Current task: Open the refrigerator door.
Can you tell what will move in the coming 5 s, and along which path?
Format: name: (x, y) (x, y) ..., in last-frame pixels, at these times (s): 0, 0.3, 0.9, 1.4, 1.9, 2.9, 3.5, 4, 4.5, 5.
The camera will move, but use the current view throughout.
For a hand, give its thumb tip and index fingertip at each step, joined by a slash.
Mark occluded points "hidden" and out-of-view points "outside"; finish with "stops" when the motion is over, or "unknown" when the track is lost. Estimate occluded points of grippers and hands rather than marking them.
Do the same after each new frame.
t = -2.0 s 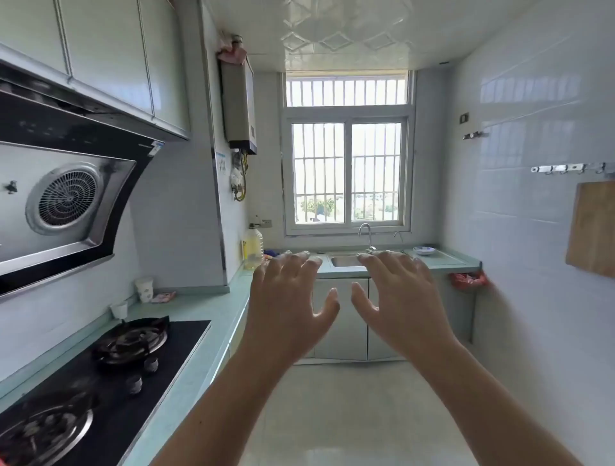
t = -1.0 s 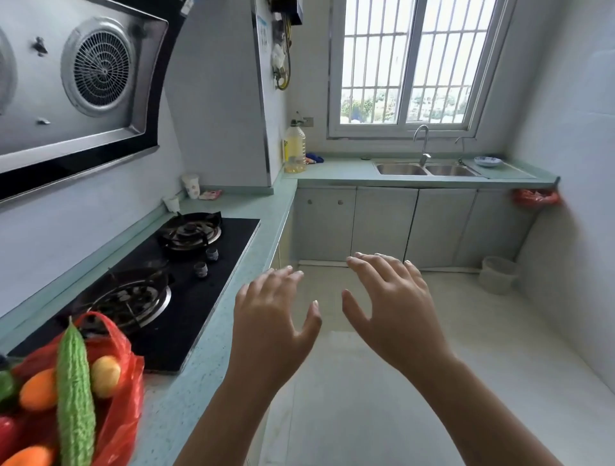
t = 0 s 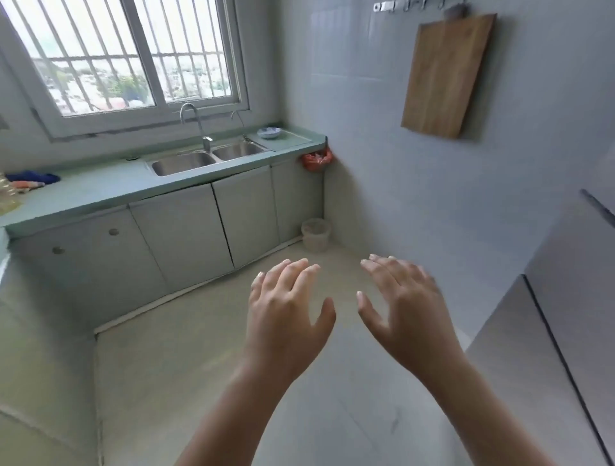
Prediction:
upper refrigerator door: (604, 178) (604, 178) (604, 178) (604, 178) (604, 178) outside outside outside outside outside
left hand: (326, 297)/(314, 273) (356, 238)/(350, 226) (376, 177)/(380, 174) (458, 144)/(463, 142) (520, 133)/(532, 133) (561, 124)/(580, 127) (526, 122)/(548, 123) (470, 141)/(498, 140) (458, 151)/(489, 142) (424, 160)/(452, 166)
right hand: (362, 292)/(365, 267) (383, 234)/(393, 222) (412, 181)/(426, 178) (505, 139)/(522, 136) (592, 114)/outside outside (579, 110)/(587, 114) (499, 124)/(523, 109) (451, 136)/(471, 110) (406, 164)/(428, 120)

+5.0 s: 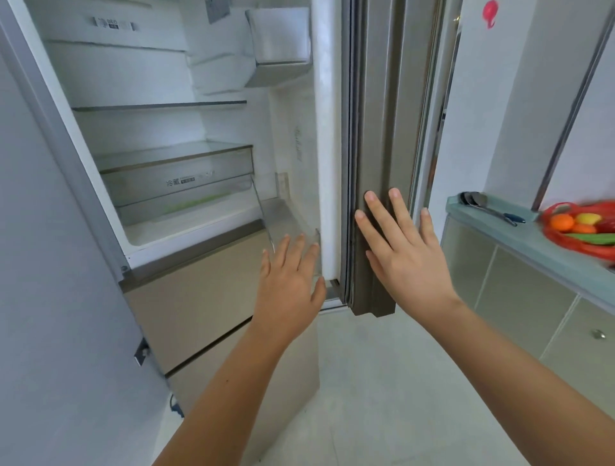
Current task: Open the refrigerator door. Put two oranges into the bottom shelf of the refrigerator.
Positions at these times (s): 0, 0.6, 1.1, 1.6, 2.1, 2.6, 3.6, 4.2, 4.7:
upper refrigerator door: (346, 154) (370, 145) (368, 137) (358, 138) (364, 152) stops
left hand: (320, 280)/(310, 257) (415, 258)/(402, 238) (453, 225)/(445, 208) (465, 212)/(456, 201) (477, 200)/(465, 190) (552, 220)/(541, 212) (574, 214)/(570, 214) (580, 209)/(576, 209) (570, 214)/(565, 214)
right hand: (379, 250)/(366, 206) (436, 239)/(456, 193) (465, 214)/(488, 175) (466, 211)/(477, 179) (494, 207)/(497, 184) (561, 234)/(568, 217) (590, 218)/(600, 211) (597, 217)/(605, 211) (584, 221)/(594, 216)

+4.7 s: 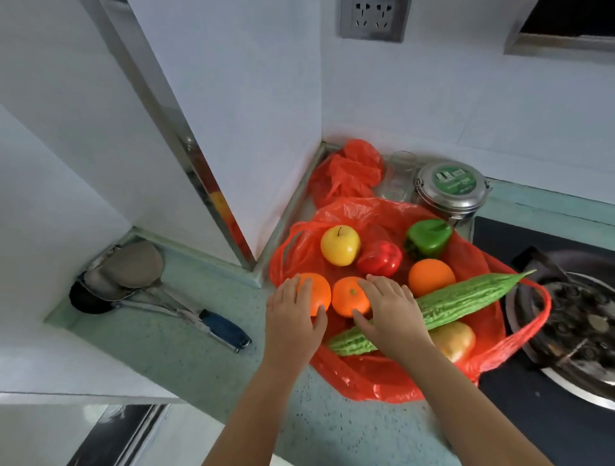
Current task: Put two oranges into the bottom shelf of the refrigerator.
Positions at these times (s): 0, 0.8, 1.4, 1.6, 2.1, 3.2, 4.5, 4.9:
large round orange: (310, 293) (311, 291) (318, 287) (321, 301) (266, 449) hidden hidden hidden
small flattish orange: (351, 297) (351, 294) (364, 283) (369, 288) (321, 381) hidden hidden hidden
left hand: (321, 307)/(309, 286) (330, 300)/(308, 272) (343, 295)/(312, 261) (350, 311)/(311, 267) (301, 431)/(238, 424) unknown
right hand: (352, 307)/(357, 273) (336, 309)/(353, 267) (349, 299)/(369, 254) (354, 308)/(373, 254) (313, 420)/(305, 339) unknown

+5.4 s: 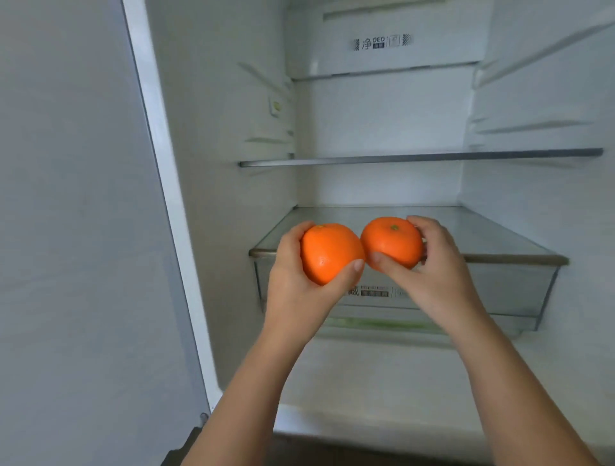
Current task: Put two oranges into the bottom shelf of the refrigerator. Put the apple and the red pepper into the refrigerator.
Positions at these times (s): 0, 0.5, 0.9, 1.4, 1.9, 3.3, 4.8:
large round orange: (332, 254) (324, 214) (321, 211) (319, 212) (316, 210) hidden hidden
small flattish orange: (392, 244) (374, 218) (362, 215) (360, 216) (360, 215) hidden hidden
left hand: (362, 264)/(317, 219) (344, 216)/(312, 189) (335, 222)/(317, 189) (330, 218)/(303, 189) (327, 216)/(294, 188) unknown
right hand: (370, 255)/(402, 212) (360, 222)/(380, 196) (350, 218)/(367, 196) (349, 218)/(367, 194) (353, 218)/(376, 191) unknown

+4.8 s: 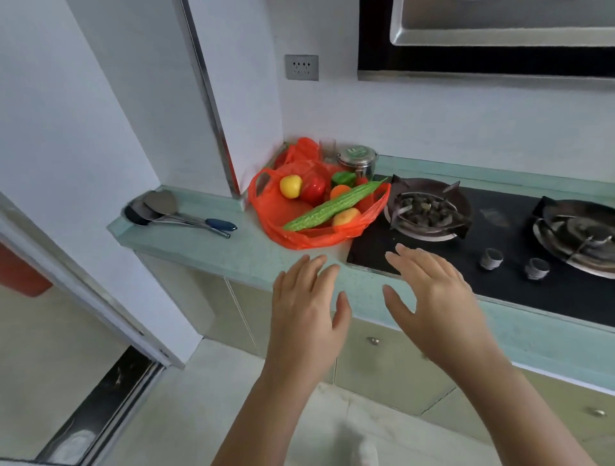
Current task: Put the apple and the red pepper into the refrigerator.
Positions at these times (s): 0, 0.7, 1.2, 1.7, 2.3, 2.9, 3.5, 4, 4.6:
yellow apple: (290, 186) (290, 186) (290, 186) (290, 186) (301, 188) (291, 174) (275, 173) (241, 219) (177, 426)
red bell pepper: (313, 188) (313, 188) (313, 188) (313, 188) (319, 184) (318, 171) (310, 160) (283, 204) (230, 339)
left hand: (339, 290)/(332, 270) (312, 186)/(306, 186) (288, 170)/(284, 172) (293, 182)/(288, 178) (306, 186)/(294, 176) (299, 172)/(283, 162) (288, 168)/(264, 162) (263, 215)/(224, 204) (225, 396)/(123, 442)
right hand: (388, 291)/(392, 260) (340, 188)/(341, 177) (311, 176)/(312, 171) (305, 188)/(308, 179) (314, 188)/(317, 175) (313, 174)/(323, 162) (309, 169)/(317, 151) (285, 214)/(270, 187) (248, 352)/(201, 319)

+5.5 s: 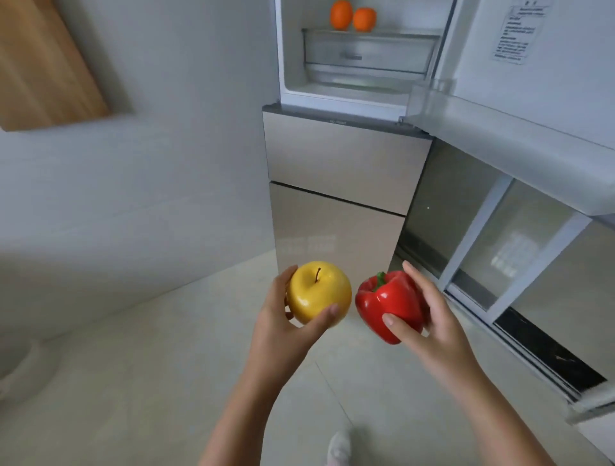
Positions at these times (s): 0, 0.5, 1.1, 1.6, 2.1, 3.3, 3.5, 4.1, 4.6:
yellow apple: (319, 293) (291, 165) (301, 124) (317, 60) (373, 9) (392, 10) stops
red bell pepper: (390, 305) (344, 167) (337, 121) (338, 63) (387, 18) outside outside outside outside
left hand: (337, 310)/(307, 266) (307, 173)/(283, 150) (306, 126)/(296, 116) (322, 63)/(316, 48) (378, 11)/outside (379, 12)/outside (366, 9)/outside (352, 11)/outside (356, 10)/outside
right hand: (390, 323)/(405, 262) (341, 179)/(358, 149) (332, 133)/(350, 111) (332, 72)/(351, 46) (383, 25)/outside outside outside outside outside

